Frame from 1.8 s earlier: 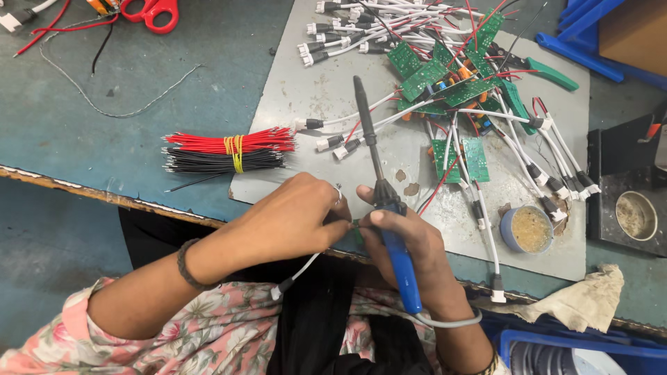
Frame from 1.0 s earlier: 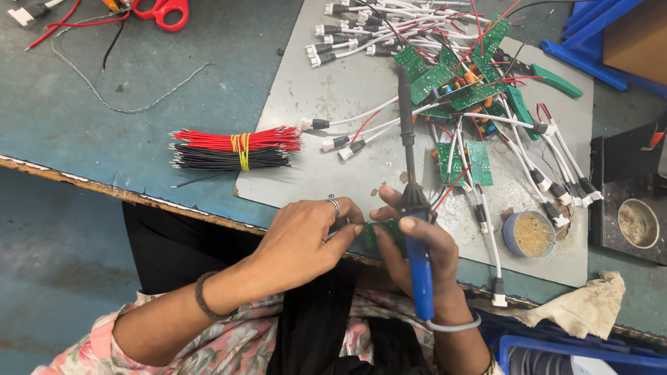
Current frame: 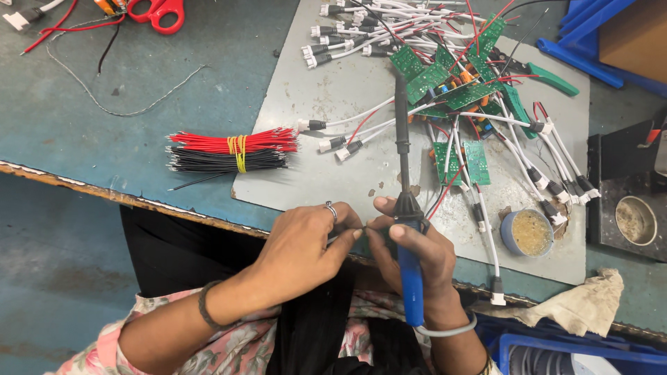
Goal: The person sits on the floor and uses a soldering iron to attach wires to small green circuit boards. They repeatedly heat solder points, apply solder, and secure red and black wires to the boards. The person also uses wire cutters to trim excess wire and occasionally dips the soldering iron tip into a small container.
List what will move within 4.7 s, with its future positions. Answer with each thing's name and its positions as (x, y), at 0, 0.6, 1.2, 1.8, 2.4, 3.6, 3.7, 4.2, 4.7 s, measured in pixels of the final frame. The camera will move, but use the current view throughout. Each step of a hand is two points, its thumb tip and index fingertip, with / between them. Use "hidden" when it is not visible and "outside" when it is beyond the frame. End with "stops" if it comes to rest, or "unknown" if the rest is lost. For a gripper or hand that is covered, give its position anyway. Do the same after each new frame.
blue-handled soldering iron: (407, 208) (590, 255) (593, 256) (531, 256) (511, 255) (510, 258) (529, 261) outside outside
green circuit board with red and black wires: (369, 239) (406, 257) stops
white cable with connector: hidden (345, 236) (343, 259) (297, 266) (298, 261) (294, 265) (293, 265) (277, 282) (277, 283)
small blue tub of flux: (526, 231) (526, 231) (526, 244) (445, 265) (429, 265) (428, 266) (441, 266) (593, 276) (586, 268)
left hand: (355, 233)/(351, 231) (362, 237)/(368, 228) (368, 257)/(368, 248) (377, 262)/(379, 253) (378, 268)/(380, 256) (379, 269)/(378, 258) (378, 267)/(377, 257) (372, 262)/(370, 255) (371, 261)/(370, 254)
right hand: (368, 233)/(398, 225) (535, 274)/(566, 266) (498, 255)/(586, 246) (428, 292)/(509, 277) (413, 289)/(486, 279) (411, 294)/(489, 283) (422, 294)/(511, 283) (567, 288)/outside (563, 283)/outside

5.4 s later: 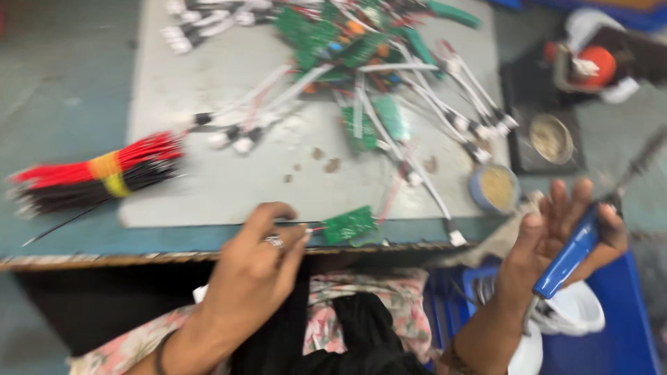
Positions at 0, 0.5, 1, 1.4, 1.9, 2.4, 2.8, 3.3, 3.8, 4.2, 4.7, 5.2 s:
blue-handled soldering iron: (608, 206) outside (575, 227) (617, 222) (618, 257) (604, 254) (628, 276) (481, 231) (382, 201) (378, 194) (461, 228) (442, 229)
white cable with connector: (205, 293) (270, 244) (266, 236) (265, 234) (273, 231) (271, 236) (211, 269) (204, 263) (201, 258) (204, 256) stops
left hand: (303, 241)/(301, 234) (292, 233)/(291, 223) (287, 223)/(285, 216) (292, 222)/(289, 216) (293, 226)/(290, 217) (293, 229)/(289, 217) (300, 228)/(296, 220) (297, 235)/(293, 225) (296, 237)/(286, 232) (292, 242)/(287, 234) (295, 241)/(280, 242) (284, 253)/(271, 257)
right hand: (535, 217)/(600, 216) outside (587, 277)/(583, 243) (629, 269)/(632, 233) (662, 265)/(645, 265) (643, 258)/(629, 255) (649, 264)/(634, 267) (531, 250)/(511, 240) (409, 229)/(406, 200) (405, 221)/(403, 192) (516, 239)/(494, 227) (482, 228)/(484, 220)

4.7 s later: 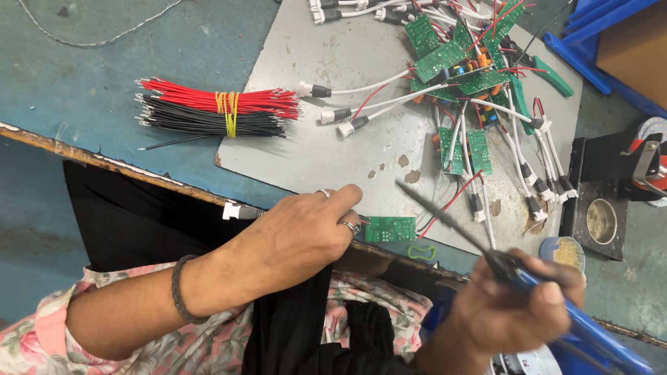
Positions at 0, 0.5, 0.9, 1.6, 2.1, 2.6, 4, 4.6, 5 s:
blue-handled soldering iron: (504, 267) (486, 263) (476, 249) (487, 242) (517, 241) (434, 193) (452, 209) (457, 217) (534, 298)
left hand: (350, 230)/(333, 226) (331, 238)/(319, 238) (337, 236)/(323, 233) (334, 238)/(320, 238) (333, 238)/(319, 237) (334, 239)/(324, 236) (362, 220)/(353, 221) (363, 220)/(362, 221) (365, 222)/(362, 221)
right hand: (561, 292)/(538, 275) (532, 273)/(531, 266) (517, 255)/(519, 247) (531, 237)/(519, 238) (571, 254)/(592, 244) (399, 237)/(427, 211) (399, 244)/(445, 226) (419, 242)/(453, 229) (588, 327)/(565, 313)

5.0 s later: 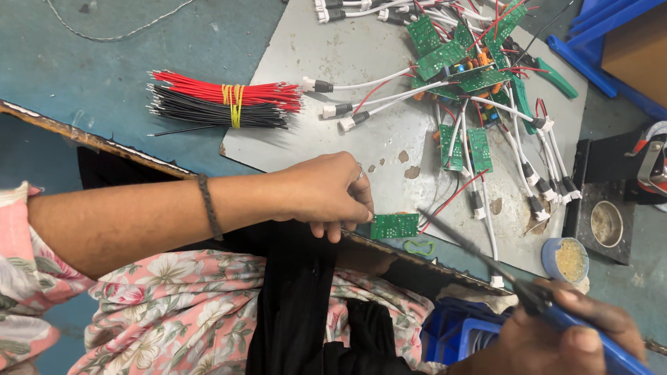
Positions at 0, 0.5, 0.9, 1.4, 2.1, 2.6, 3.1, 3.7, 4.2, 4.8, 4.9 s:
blue-handled soldering iron: (534, 297) (496, 273) (481, 265) (479, 263) (477, 263) (485, 268) (496, 268) (489, 272) (475, 273) (468, 270) (474, 272)
right hand: (587, 324)/(565, 312) (534, 284)/(574, 272) (516, 274)/(552, 262) (513, 272)/(549, 257) (508, 274)/(529, 255) (520, 273)/(565, 261) (530, 278)/(577, 274) (525, 281)/(564, 266) (506, 279)/(517, 264) (500, 280)/(522, 267) (507, 281)/(522, 267)

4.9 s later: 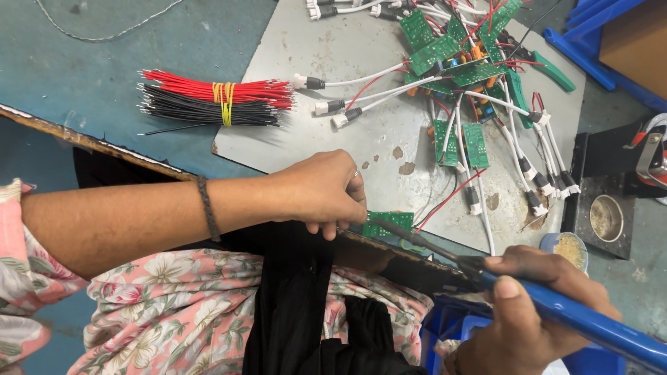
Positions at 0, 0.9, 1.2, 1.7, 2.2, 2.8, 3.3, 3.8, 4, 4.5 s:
blue-handled soldering iron: (471, 269) (482, 271) (472, 272) (465, 268) (466, 268) (460, 268) (457, 268) (470, 265) (471, 266) (499, 271)
right hand: (503, 278)/(520, 263) (514, 279)/(531, 262) (498, 283)/(508, 266) (489, 273)/(527, 265) (491, 272)/(538, 260) (483, 274)/(518, 260) (478, 271)/(503, 258) (499, 273)/(535, 263) (499, 275)/(544, 257) (534, 288)/(582, 280)

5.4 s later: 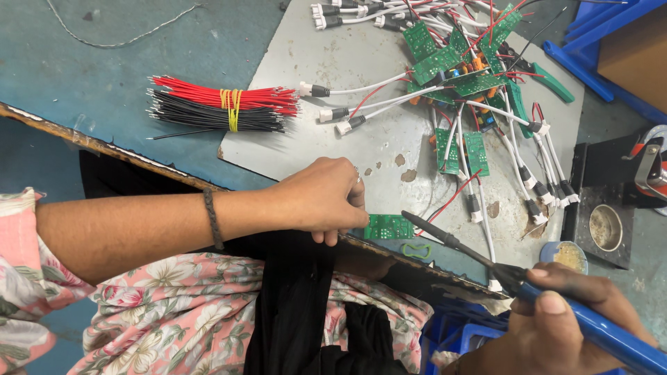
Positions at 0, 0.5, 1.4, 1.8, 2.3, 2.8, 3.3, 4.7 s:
blue-handled soldering iron: (511, 279) (533, 286) (540, 289) (546, 294) (582, 322) (582, 333) (581, 306) (440, 182)
green circuit board with red and black wires: (389, 227) (389, 225) (389, 225) (387, 225) (388, 233) (397, 220) (389, 220) (382, 204)
white cable with connector: hidden hidden hidden hidden hidden (343, 247) (333, 257) hidden
left hand: (358, 221)/(349, 223) (356, 219)/(347, 223) (357, 217)/(346, 222) (353, 216)/(353, 205) (419, 223)/(432, 222) (424, 175)/(426, 168) (406, 167)/(393, 164) (344, 213)/(328, 191)
right hand: (556, 294)/(565, 292) (576, 315)/(570, 308) (590, 316)/(579, 305) (595, 327)/(583, 310) (617, 361)/(605, 346) (615, 371)/(602, 349) (598, 363)/(610, 335) (397, 223)/(428, 189)

